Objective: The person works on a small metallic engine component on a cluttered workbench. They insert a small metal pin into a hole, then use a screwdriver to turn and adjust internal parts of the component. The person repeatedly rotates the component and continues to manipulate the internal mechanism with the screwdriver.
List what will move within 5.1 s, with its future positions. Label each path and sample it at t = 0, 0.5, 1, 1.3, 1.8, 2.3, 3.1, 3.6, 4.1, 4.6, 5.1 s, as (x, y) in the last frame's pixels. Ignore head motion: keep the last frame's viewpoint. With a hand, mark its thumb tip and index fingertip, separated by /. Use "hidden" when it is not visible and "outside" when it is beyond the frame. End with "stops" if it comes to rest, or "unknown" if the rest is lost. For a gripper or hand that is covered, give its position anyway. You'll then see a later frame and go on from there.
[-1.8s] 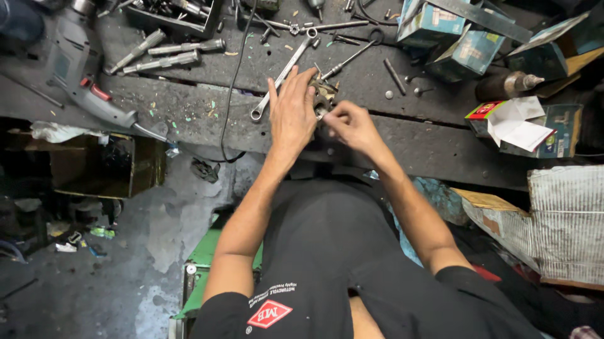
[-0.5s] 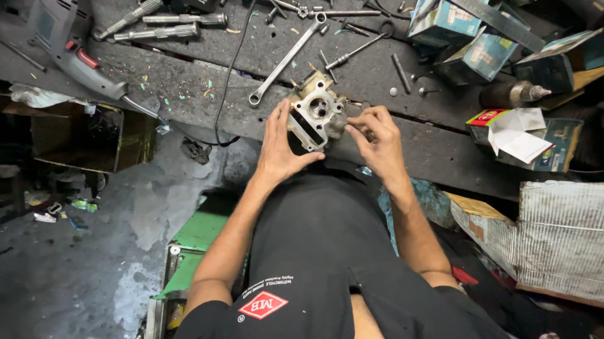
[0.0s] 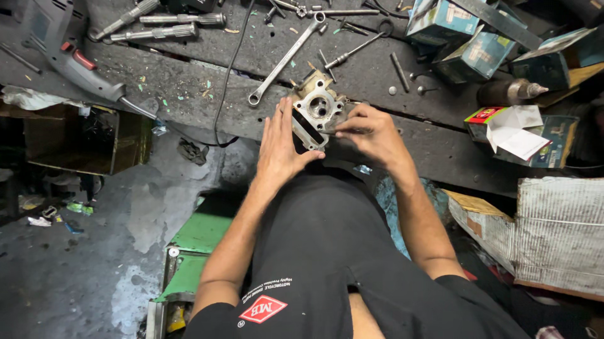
thin flat steel scraper blade: (334, 131) (345, 108) (385, 91) (340, 134) (337, 137) (341, 131) (338, 132) (348, 134) (335, 140) (340, 141) (337, 135)
left hand: (322, 158)/(285, 99) (319, 157)/(286, 96) (320, 153)/(285, 95) (339, 153)/(317, 96) (345, 142)/(314, 90) (347, 137)/(319, 93) (346, 138)/(325, 87) (353, 133)/(330, 86) (346, 144)/(339, 92) (348, 144)/(333, 89) (346, 137)/(329, 89)
right hand: (340, 139)/(337, 130) (356, 128)/(344, 118) (376, 103)/(384, 88) (350, 144)/(346, 128) (347, 144)/(349, 138) (350, 144)/(353, 142) (348, 143)/(352, 140) (349, 140)/(356, 141) (342, 147)/(348, 145) (349, 147)/(353, 143) (350, 139)/(354, 135)

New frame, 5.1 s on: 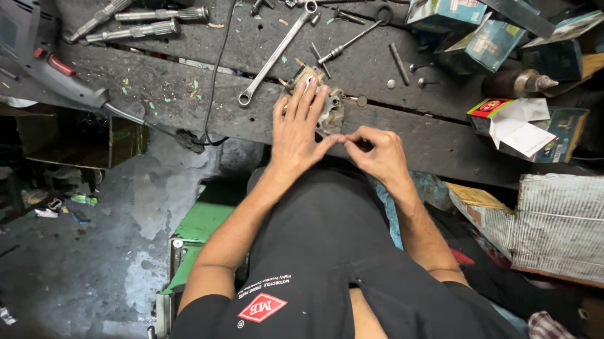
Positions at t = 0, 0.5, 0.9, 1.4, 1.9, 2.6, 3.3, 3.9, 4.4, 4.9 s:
small metal engine cylinder head: (315, 104) (315, 103) (318, 100) (315, 96) (312, 97) (311, 107) (313, 116) (303, 112) (298, 112) (298, 112)
thin flat steel scraper blade: (333, 135) (332, 134) (337, 121) hidden hidden hidden (348, 91) (334, 107) (334, 114) (335, 102)
left hand: (343, 136)/(323, 86) (342, 135)/(325, 85) (342, 129)/(324, 85) (344, 127)/(328, 85) (342, 124)/(324, 80) (343, 112)/(319, 64) (315, 89)/(300, 64) (322, 152)/(271, 103) (316, 151)/(270, 101) (314, 150)/(274, 97)
right hand: (347, 139)/(352, 135) (343, 139)/(348, 136) (345, 135)/(350, 133) (345, 134)/(350, 133) (347, 131)/(352, 128) (344, 119)/(353, 116) (352, 100)/(359, 94) (344, 110)/(347, 104) (340, 110)/(344, 104) (350, 96)/(352, 91)

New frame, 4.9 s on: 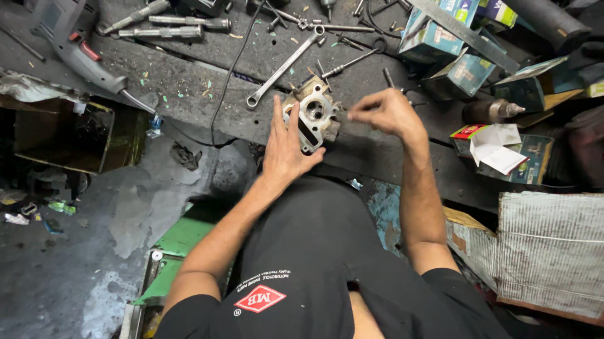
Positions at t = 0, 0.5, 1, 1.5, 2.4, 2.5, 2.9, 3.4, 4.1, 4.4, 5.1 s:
thin flat steel scraper blade: (343, 113) (337, 139) (338, 144) (339, 131) (328, 135) (336, 117) (334, 130) (336, 126) (339, 100) (337, 107) (337, 107)
left hand: (322, 154)/(295, 99) (311, 156)/(289, 97) (310, 157)/(297, 99) (297, 113)/(281, 77) (311, 150)/(290, 97) (311, 147)/(292, 96) (304, 137)/(294, 98) stops
right hand: (356, 109)/(358, 105) (350, 142)/(353, 136) (350, 140)/(353, 133) (348, 136)/(351, 127) (343, 125)/(346, 118) (342, 128)/(345, 120) (348, 123)/(350, 115) (350, 121)/(349, 111) (349, 106)/(346, 101) stops

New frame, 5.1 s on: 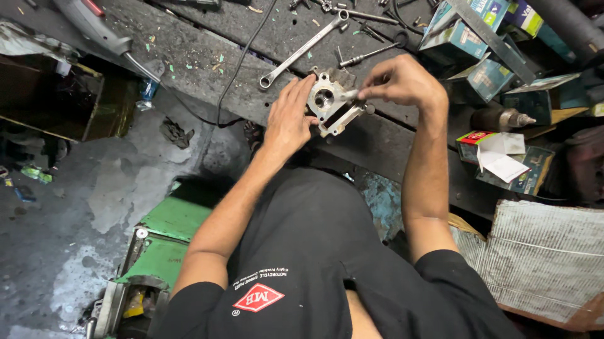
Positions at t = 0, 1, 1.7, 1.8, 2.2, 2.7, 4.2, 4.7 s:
small metal engine cylinder head: (333, 102) (333, 104) (341, 108) (341, 110) (336, 114) (334, 115) (334, 117) (323, 100)
thin flat steel scraper blade: (350, 95) hidden (353, 127) (349, 131) (346, 130) (349, 130) (329, 144) (369, 132)
left hand: (314, 122)/(311, 76) (317, 89)/(309, 92) (335, 103)/(327, 108) (336, 104)/(329, 108) (330, 103)/(322, 107) (332, 111)/(334, 97) (323, 116)/(325, 107) (291, 106)/(281, 93)
right hand: (361, 94)/(364, 87) (385, 106)/(388, 102) (356, 132)/(362, 132) (356, 135)/(364, 136) (355, 133)/(363, 131) (355, 138)/(366, 137) (334, 154)/(337, 153) (372, 140)/(368, 137)

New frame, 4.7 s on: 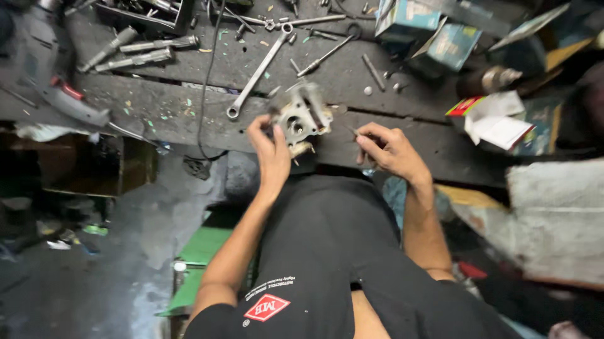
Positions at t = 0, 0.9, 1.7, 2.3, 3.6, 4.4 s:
small metal engine cylinder head: (301, 117) (297, 114) (276, 121) (273, 120) (279, 117) (283, 112)
screwdriver-like tool with yellow-brown handle: hidden (389, 101) (328, 137) (327, 115) hidden (298, 28)
left hand: (278, 129)/(266, 120) (311, 166)/(299, 156) (293, 155)/(245, 110) (291, 158)/(245, 111) (293, 156)/(247, 107) (287, 154)/(254, 101)
right hand: (360, 141)/(357, 139) (356, 96)/(340, 105) (293, 129)/(298, 133) (289, 122)/(297, 125) (389, 76)/(409, 62) (340, 73)/(342, 56)

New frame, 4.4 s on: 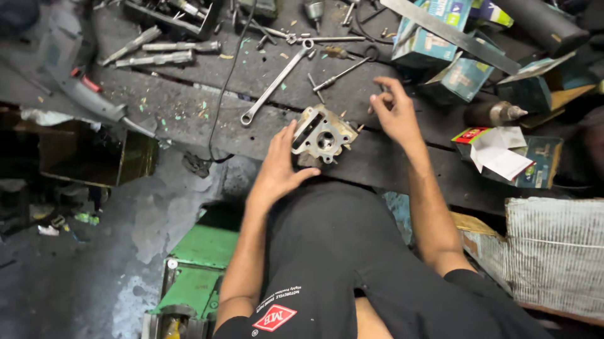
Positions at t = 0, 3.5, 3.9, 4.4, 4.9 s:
small metal engine cylinder head: (323, 136) hidden (207, 89) (207, 89) (186, 77)
left hand: (318, 173)/(292, 121) (333, 135)/(347, 124) (293, 152)/(319, 123) (153, 106)/(122, 60) (121, 110)/(93, 79)
right hand: (372, 98)/(375, 83) (384, 193)/(374, 193) (300, 191)/(297, 183) (238, 106)/(240, 94) (184, 78)/(183, 60)

